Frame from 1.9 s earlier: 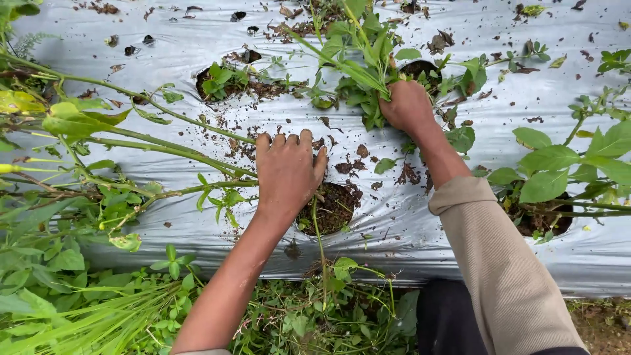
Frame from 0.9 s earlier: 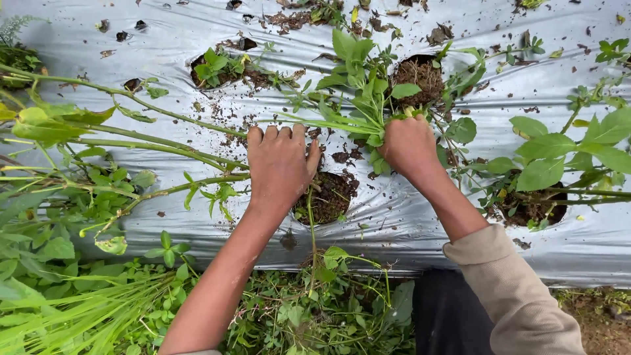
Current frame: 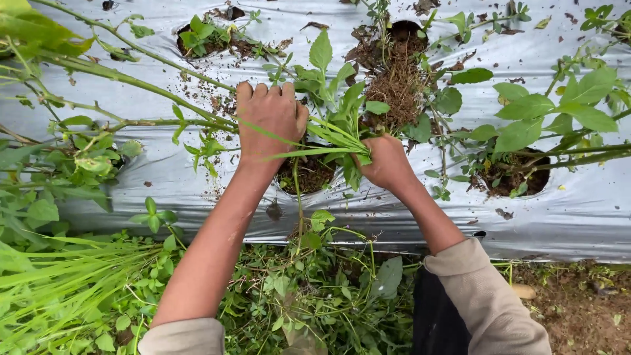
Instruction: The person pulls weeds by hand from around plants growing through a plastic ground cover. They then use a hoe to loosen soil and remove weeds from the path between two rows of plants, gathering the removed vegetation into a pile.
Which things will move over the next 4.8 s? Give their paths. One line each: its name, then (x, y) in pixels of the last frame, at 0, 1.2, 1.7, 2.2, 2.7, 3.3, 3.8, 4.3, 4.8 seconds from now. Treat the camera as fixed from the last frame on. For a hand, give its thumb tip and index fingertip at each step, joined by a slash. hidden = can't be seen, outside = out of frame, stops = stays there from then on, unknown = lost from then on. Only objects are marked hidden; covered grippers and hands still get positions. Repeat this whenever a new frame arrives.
long-stemmed chili plant: (108, 79) (116, 85) (113, 93) (122, 91) (115, 94) (112, 94) (102, 97) (101, 89) (89, 105)
grassy weed clump with roots: (355, 118) (350, 325) stops
broad-leaved weed bunch: (449, 84) (438, 63) (401, 97) (412, 103) (402, 72) (438, 40) (438, 47) (357, 190) (346, 303)
left hand: (296, 102)/(287, 104) (299, 103)/(279, 105) (296, 105)/(276, 108) (307, 105)/(286, 107) (299, 105)/(281, 107) (297, 104)/(281, 106) (291, 105)/(277, 112) (290, 106)/(278, 108) (285, 113)/(273, 113)
right hand: (356, 161)/(360, 147) (407, 97)/(444, 81) (412, 102)/(408, 121) (388, 164)/(394, 137) (400, 76)/(406, 52) (433, 51)/(449, 44) (436, 69)/(429, 79) (366, 226)/(366, 227) (322, 113)/(331, 98)

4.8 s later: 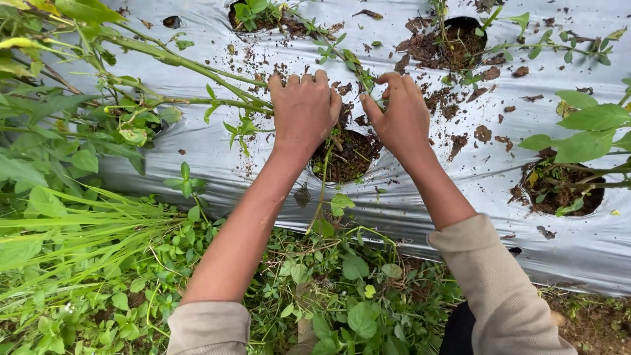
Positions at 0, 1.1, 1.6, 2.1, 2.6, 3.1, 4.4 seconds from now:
long-stemmed chili plant: (143, 54) (127, 60) (102, 98) (106, 101) (117, 85) (120, 79) (148, 69)
thin weed sprig: (360, 74) (360, 74) (331, 54) (288, 15) outside (448, 30) hidden
small-leaved trailing weed bunch: (547, 41) (547, 41) (547, 41) (547, 41) (547, 41) (547, 41) (511, 59)
left hand: (330, 91)/(317, 91) (335, 93)/(315, 97) (337, 108)/(315, 107) (343, 111)/(319, 103) (347, 104)/(321, 102) (344, 104)/(322, 108) (352, 96)/(320, 93)
right hand: (366, 98)/(378, 84) (416, 172)/(407, 174) (332, 45)/(348, 29) (288, 5)/(292, 6) outside (443, 39)/(454, 28) (531, 98)/(521, 106)

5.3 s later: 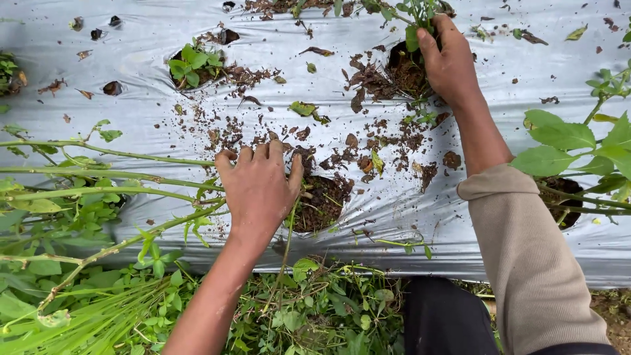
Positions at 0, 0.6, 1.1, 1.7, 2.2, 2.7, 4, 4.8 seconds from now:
long-stemmed chili plant: (84, 187) (91, 187) (89, 189) (89, 190) (103, 169) (117, 148) (73, 171) hidden
small-leaved trailing weed bunch: (419, 15) (430, 19) (434, 41) (430, 70) (420, 63) (355, 108) outside hidden
left hand: (303, 155)/(272, 150) (299, 155)/(273, 151) (300, 157)/(275, 151) (298, 163)/(275, 159) (302, 162)/(276, 160) (309, 157)/(285, 155) (366, 176)/(355, 174) outside
right hand: (419, 31)/(420, 30) (438, 27)/(437, 54) (439, 53)/(427, 63) (443, 113)/(444, 100) (426, 101)/(421, 120) (358, 164)/(373, 137) outside outside

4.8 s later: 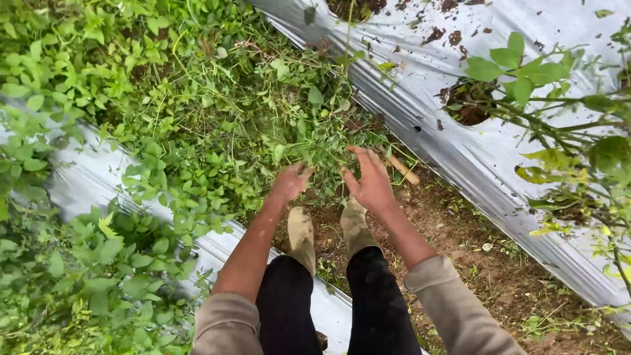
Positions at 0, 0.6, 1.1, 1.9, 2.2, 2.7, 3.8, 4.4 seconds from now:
left hand: (316, 167)/(305, 164) (310, 185)/(308, 180) (294, 196)/(295, 193) (316, 107)/(320, 103) (318, 121)/(320, 116) (314, 104)/(313, 97) (306, 105)/(306, 99) (316, 105)/(317, 100)
right hand: (345, 173)/(350, 146) (333, 156)/(328, 154) (399, 168)/(397, 152) (350, 8)/(343, 11) (344, 1)/(342, 15) outside/(350, 6) outside (364, 42)/(358, 34)

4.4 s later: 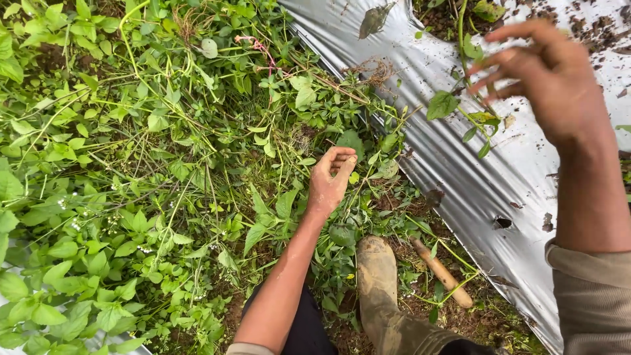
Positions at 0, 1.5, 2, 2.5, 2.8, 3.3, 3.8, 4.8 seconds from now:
pile of pulled weeds: (311, 187) (311, 187) (311, 187) (311, 187) (311, 187) (311, 187) (311, 213) (321, 254)
left hand: (353, 160)/(354, 154) outside outside outside outside (349, 40)/(349, 35) (330, 184)/(340, 161) (369, 258)/(385, 224)
right hand: (502, 56)/(489, 42) outside outside outside outside outside (389, 147)/(377, 116) (438, 267)/(436, 257)

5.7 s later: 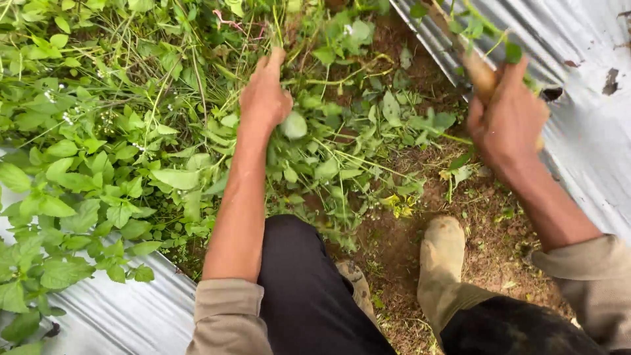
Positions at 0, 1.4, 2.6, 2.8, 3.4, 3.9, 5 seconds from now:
wooden-handled hand hoe: (473, 64) (499, 115) (416, 92) (432, 54) (429, 137) (387, 138) (463, 111)
pile of pulled weeds: (315, 123) (340, 161) (275, 161) (276, 169) (296, 210) (326, 227) (338, 160)
left hand: (276, 104)/(287, 57) (347, 150)/(367, 133) (304, 78)/(251, 46) (311, 127)/(306, 108) (309, 153)/(281, 114) (368, 199)/(353, 163) (331, 197)/(320, 166)
right hand: (489, 92)/(502, 65) (476, 61)/(476, 78) (416, 121)/(418, 121) (416, 74)/(421, 74) (442, 166)/(437, 163) (396, 154)/(394, 154) (465, 138)/(464, 129)

